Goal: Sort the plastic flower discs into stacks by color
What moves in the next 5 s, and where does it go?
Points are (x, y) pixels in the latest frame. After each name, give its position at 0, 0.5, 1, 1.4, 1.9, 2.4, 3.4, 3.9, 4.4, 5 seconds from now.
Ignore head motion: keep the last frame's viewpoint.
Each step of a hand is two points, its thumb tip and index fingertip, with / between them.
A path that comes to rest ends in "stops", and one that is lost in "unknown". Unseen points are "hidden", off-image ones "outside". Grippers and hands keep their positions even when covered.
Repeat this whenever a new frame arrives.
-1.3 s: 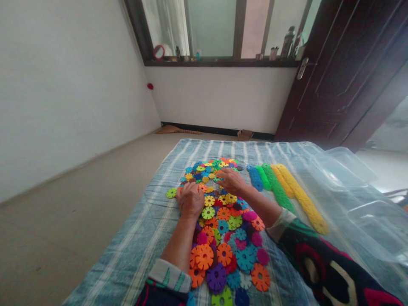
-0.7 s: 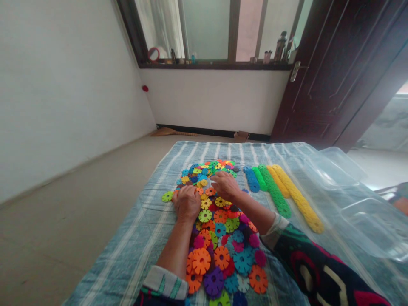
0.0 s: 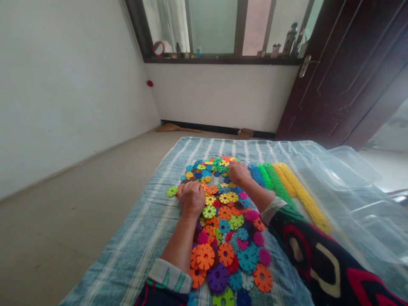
small green flower disc: (230, 166) (242, 165) (270, 176) (269, 177) (269, 176) (268, 183) stops
yellow flower disc: hidden hidden hidden hidden hidden hidden (216, 189) (247, 191) (296, 203) (311, 215)
left hand: (200, 188)/(203, 189) (200, 187)/(203, 189) (212, 188)/(215, 184) (214, 189)/(216, 190) (214, 189)/(215, 191) (212, 191)/(213, 193) stops
right hand: (230, 171)/(228, 171) (241, 165)/(239, 169) (272, 178)/(270, 182) (272, 179)/(272, 185) (271, 179)/(269, 182) (249, 200)/(249, 208) (219, 190)/(217, 192) (247, 193)/(245, 193) (289, 201)/(284, 203) (293, 214)/(290, 208)

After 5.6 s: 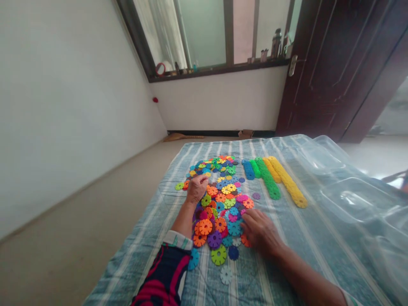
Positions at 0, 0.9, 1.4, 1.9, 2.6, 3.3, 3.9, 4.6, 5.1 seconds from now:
small yellow flower disc: hidden hidden hidden hidden hidden (207, 203) (199, 201) (207, 204) (197, 198)
left hand: (207, 180)/(209, 180) (189, 224)/(190, 217) (217, 240)/(210, 216) (201, 209)/(200, 204) (203, 211)/(202, 209) (206, 203)/(206, 207) (200, 201)/(200, 205) (210, 205)/(206, 203) (199, 198)/(198, 199)
right hand: (242, 223)/(240, 224) (241, 234)/(239, 223) (239, 238)/(238, 224) (238, 242)/(232, 224) (238, 241)/(233, 224) (238, 238)/(234, 223) (239, 236)/(236, 222) (223, 206)/(218, 204) (254, 176)/(252, 180)

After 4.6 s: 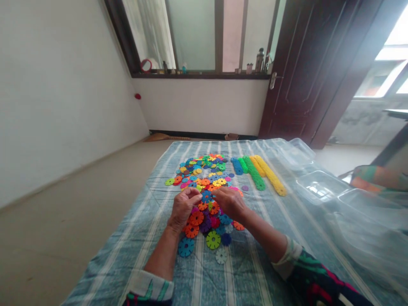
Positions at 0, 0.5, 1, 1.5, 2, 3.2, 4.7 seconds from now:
small yellow flower disc: (200, 196) (190, 192) (187, 193) (189, 193) hidden (188, 188) hidden
blue flower disc: hidden hidden hidden (193, 187) (193, 187) (239, 171) (240, 173)
left hand: (204, 196)/(199, 195) (192, 192)/(190, 193) (186, 193)/(186, 194) (188, 195)/(189, 195) (189, 196)/(189, 190) (188, 193)/(187, 192) (206, 202)/(204, 197)
right hand: (215, 198)/(210, 197) (243, 171)/(241, 176) (244, 169)/(243, 172) (236, 176)/(237, 178) (193, 191)/(197, 189) (241, 171)/(237, 171) (220, 204)/(217, 199)

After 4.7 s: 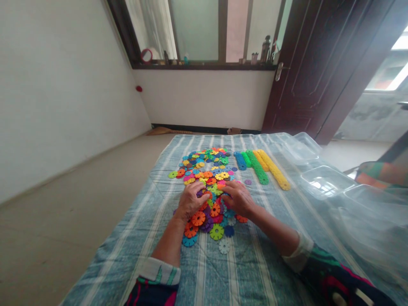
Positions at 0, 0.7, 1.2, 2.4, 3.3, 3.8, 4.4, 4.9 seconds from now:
left hand: (208, 194)/(207, 189) (196, 191)/(198, 186) (196, 189)/(196, 186) (195, 191)/(198, 189) stops
right hand: (222, 196)/(220, 192) (219, 203)/(216, 204) (222, 194)/(223, 197) (228, 192)/(230, 195) (228, 193)/(228, 195) (220, 194)/(221, 187) (223, 185)/(225, 187) (225, 186)/(225, 186)

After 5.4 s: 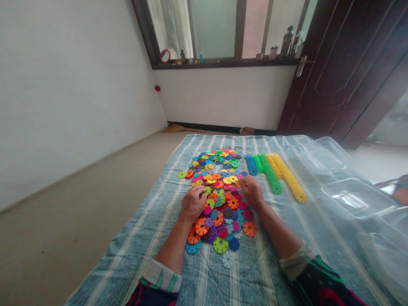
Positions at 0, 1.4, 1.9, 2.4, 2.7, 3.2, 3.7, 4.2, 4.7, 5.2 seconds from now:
small yellow flower disc: (238, 183) (280, 170) (280, 174) stops
small yellow flower disc: hidden hidden hidden (231, 171) (244, 165) (281, 172) (281, 172) (283, 176) stops
right hand: (240, 180)/(239, 187) (281, 170)/(279, 173) (236, 172)/(234, 174) (232, 170)/(232, 175) (245, 162)/(244, 167) (280, 171)/(278, 173) (281, 170)/(278, 172) (267, 183)/(265, 189) (256, 193)/(255, 201) (254, 196)/(253, 204)

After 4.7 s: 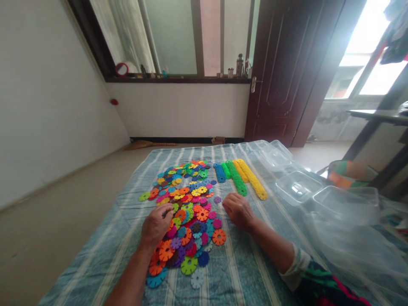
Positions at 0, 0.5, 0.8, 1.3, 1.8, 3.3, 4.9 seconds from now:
left hand: (171, 211)/(174, 209) (171, 212)/(174, 211) (171, 212)/(174, 211) (171, 213)/(174, 210) (172, 213)/(175, 210) (173, 214)/(177, 211) (162, 240)/(162, 234)
right hand: (225, 203)/(226, 211) (224, 207)/(225, 215) (225, 208)/(226, 216) (225, 208)/(227, 217) (225, 209)/(227, 217) (230, 212)/(231, 220) outside/(237, 304)

